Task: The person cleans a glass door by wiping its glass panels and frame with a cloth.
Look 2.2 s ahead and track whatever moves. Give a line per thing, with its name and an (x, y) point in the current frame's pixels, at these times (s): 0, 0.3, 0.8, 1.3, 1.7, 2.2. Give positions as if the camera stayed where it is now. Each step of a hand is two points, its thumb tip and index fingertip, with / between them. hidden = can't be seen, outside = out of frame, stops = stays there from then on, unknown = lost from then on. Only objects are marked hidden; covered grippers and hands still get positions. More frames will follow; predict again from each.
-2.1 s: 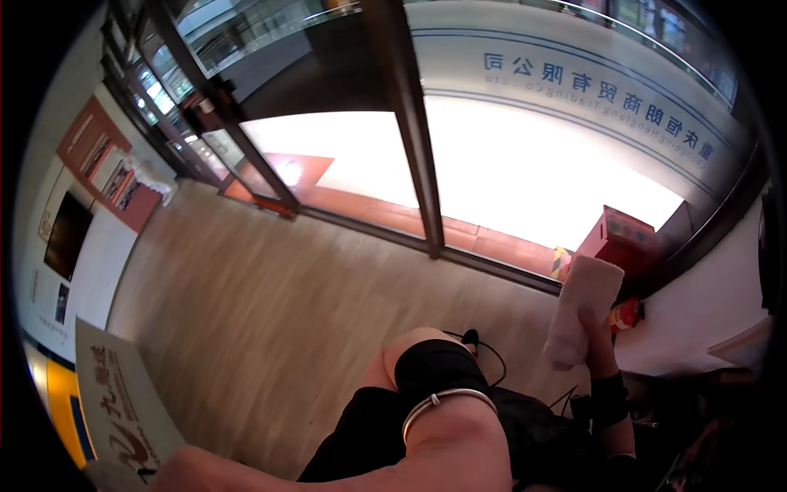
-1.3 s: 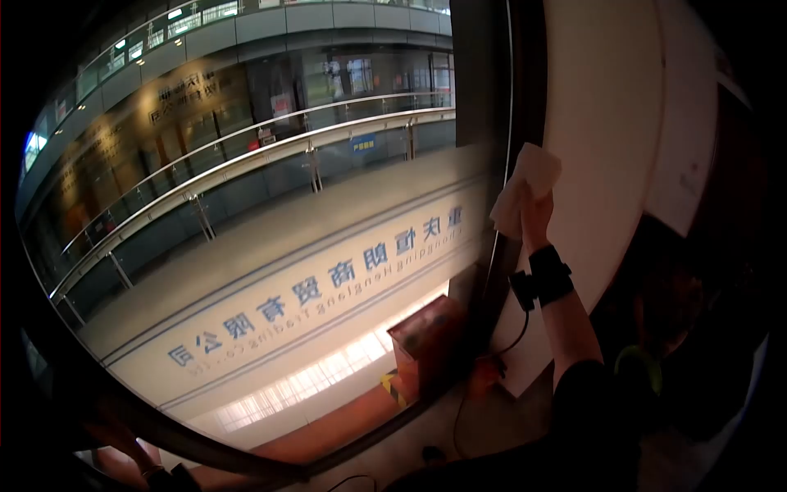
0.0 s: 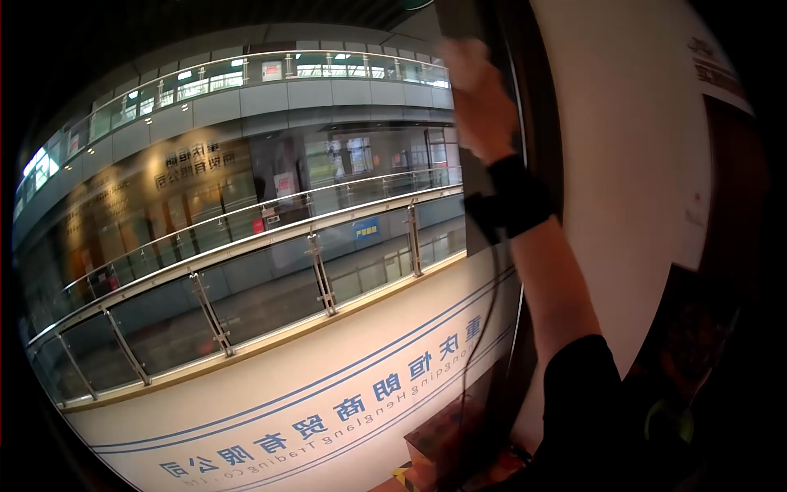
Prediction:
white cleaning cloth: (462, 71) (207, 244) (524, 156) (142, 406) (461, 103) (55, 290)
right hand: (455, 94)/(475, 72) (217, 230)/(193, 210) (512, 157)/(529, 145) (158, 376)/(119, 357) (444, 111)/(468, 81) (86, 266)/(49, 242)

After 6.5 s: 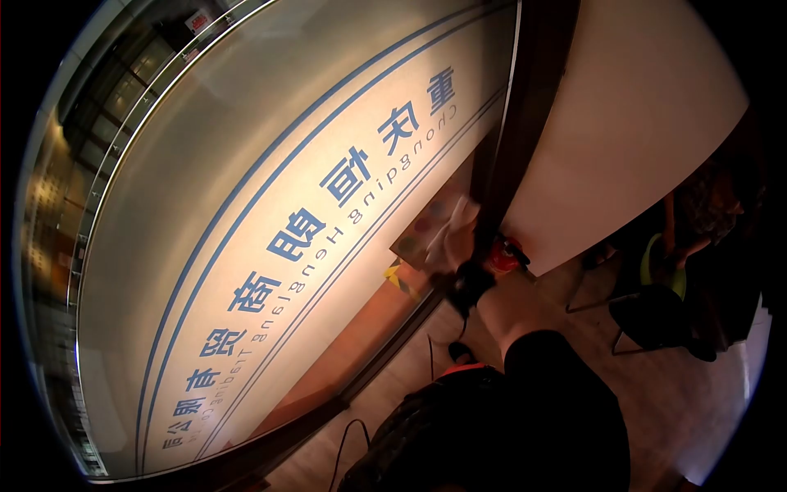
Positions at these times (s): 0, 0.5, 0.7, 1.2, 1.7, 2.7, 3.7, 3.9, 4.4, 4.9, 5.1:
white cleaning cloth: hidden (471, 193) (442, 239) (294, 372) (208, 474) outside hidden hidden hidden hidden hidden

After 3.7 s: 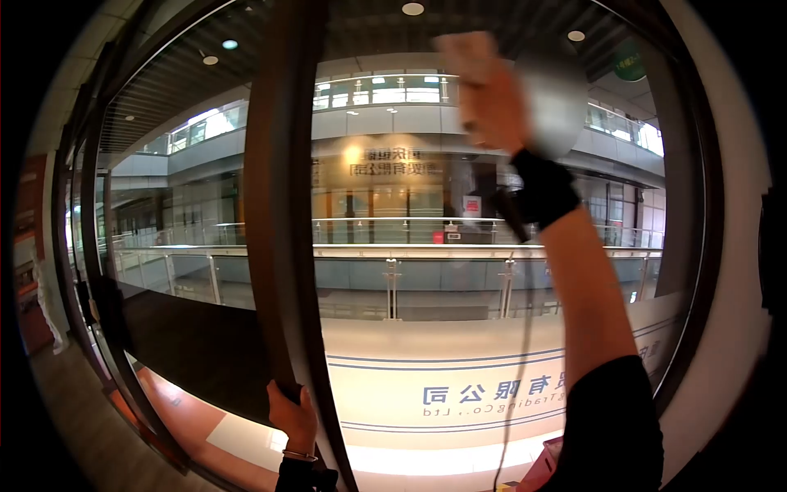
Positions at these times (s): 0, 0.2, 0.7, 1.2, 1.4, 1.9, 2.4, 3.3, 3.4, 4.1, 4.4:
white cleaning cloth: (470, 66) (627, 132) (411, 110) (488, 83) (360, 153) (628, 154) (417, 311) (453, 217) (483, 142) (321, 179) (292, 225)
right hand: (469, 109)/(479, 88) (607, 127)/(618, 126) (439, 125)/(436, 87) (496, 108)/(495, 90) (402, 157)/(377, 115) (616, 158)/(629, 146) (448, 312)/(419, 280) (487, 231)/(456, 192) (498, 175)/(480, 127) (354, 190)/(335, 157) (293, 260)/(311, 202)

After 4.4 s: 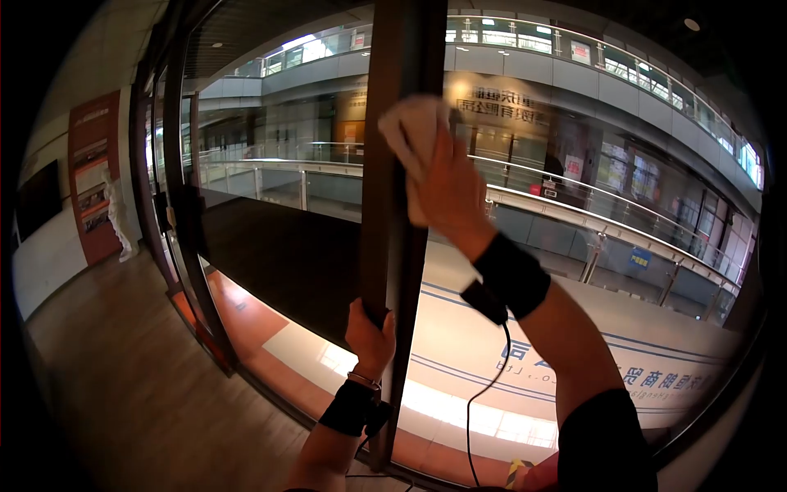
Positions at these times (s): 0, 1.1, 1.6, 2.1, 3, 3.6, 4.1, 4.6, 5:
white cleaning cloth: (418, 143) (391, 217) (378, 18) (364, 155) (347, 303) (358, 382) (354, 372) (325, 337) (343, 240)
left hand: (390, 312)/(363, 297) (383, 246)/(364, 205) (388, 53)/(369, 13) (366, 191)/(349, 131) (348, 322)/(344, 291) (358, 398)/(353, 381) (351, 384)/(348, 373) (326, 348)/(323, 335) (345, 256)/(347, 227)
right hand: (414, 179)/(443, 122) (392, 356)/(408, 311) (362, 323)/(396, 293) (365, 325)/(395, 296) (381, 314)/(397, 285) (381, 314)/(404, 295) (374, 311)/(402, 289) (372, 313)/(398, 288) (366, 296)/(403, 269)

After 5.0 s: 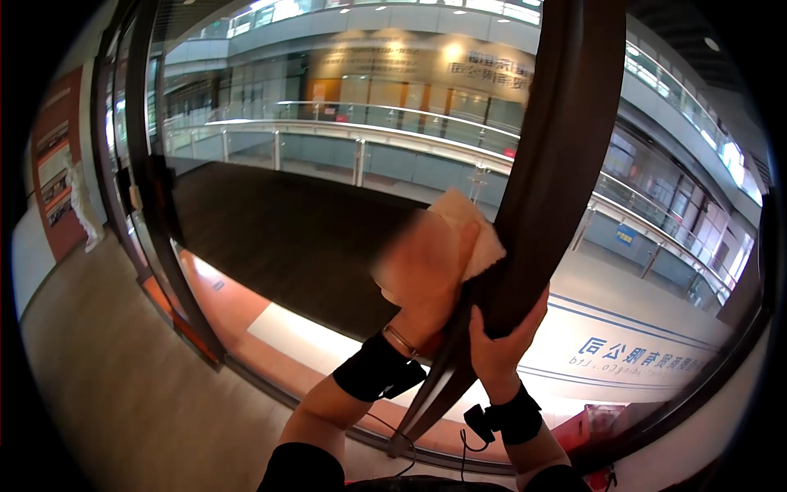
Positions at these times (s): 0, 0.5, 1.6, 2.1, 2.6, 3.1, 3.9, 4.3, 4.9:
white cleaning cloth: (453, 241) (309, 78) outside outside (430, 28) (415, 67) outside (453, 39) (394, 126)
left hand: (449, 261)/(469, 224) (313, 117)/(319, 68) outside (334, 10)/outside (397, 48)/(432, 23) (389, 71)/(432, 47) outside (426, 46)/(456, 22) (375, 122)/(407, 103)

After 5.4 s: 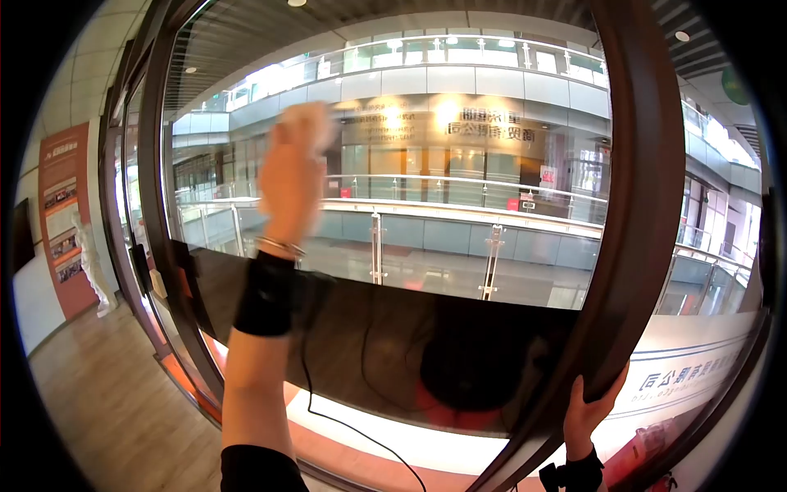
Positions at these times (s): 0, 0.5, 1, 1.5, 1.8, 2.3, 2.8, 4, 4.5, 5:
white cleaning cloth: (304, 140) (273, 217) (380, 329) (367, 316) (302, 233) (380, 374) (385, 369) (313, 356) (275, 376) (305, 386)
left hand: (311, 164)/(311, 127) (282, 241)/(274, 203) (372, 344)/(381, 314) (364, 333)/(367, 303) (306, 257)/(299, 222) (377, 374)/(390, 353) (378, 377)/(381, 356) (324, 373)/(304, 353) (286, 377)/(264, 366) (312, 391)/(291, 378)
right hand: (581, 381)/(625, 358) (582, 378)/(625, 356) (586, 372)/(626, 355) (586, 373)/(625, 357) (588, 371)/(626, 355) (592, 366)/(629, 353) (591, 367)/(631, 355) (594, 364)/(635, 352) (593, 365)/(636, 351) (587, 365)/(630, 350)

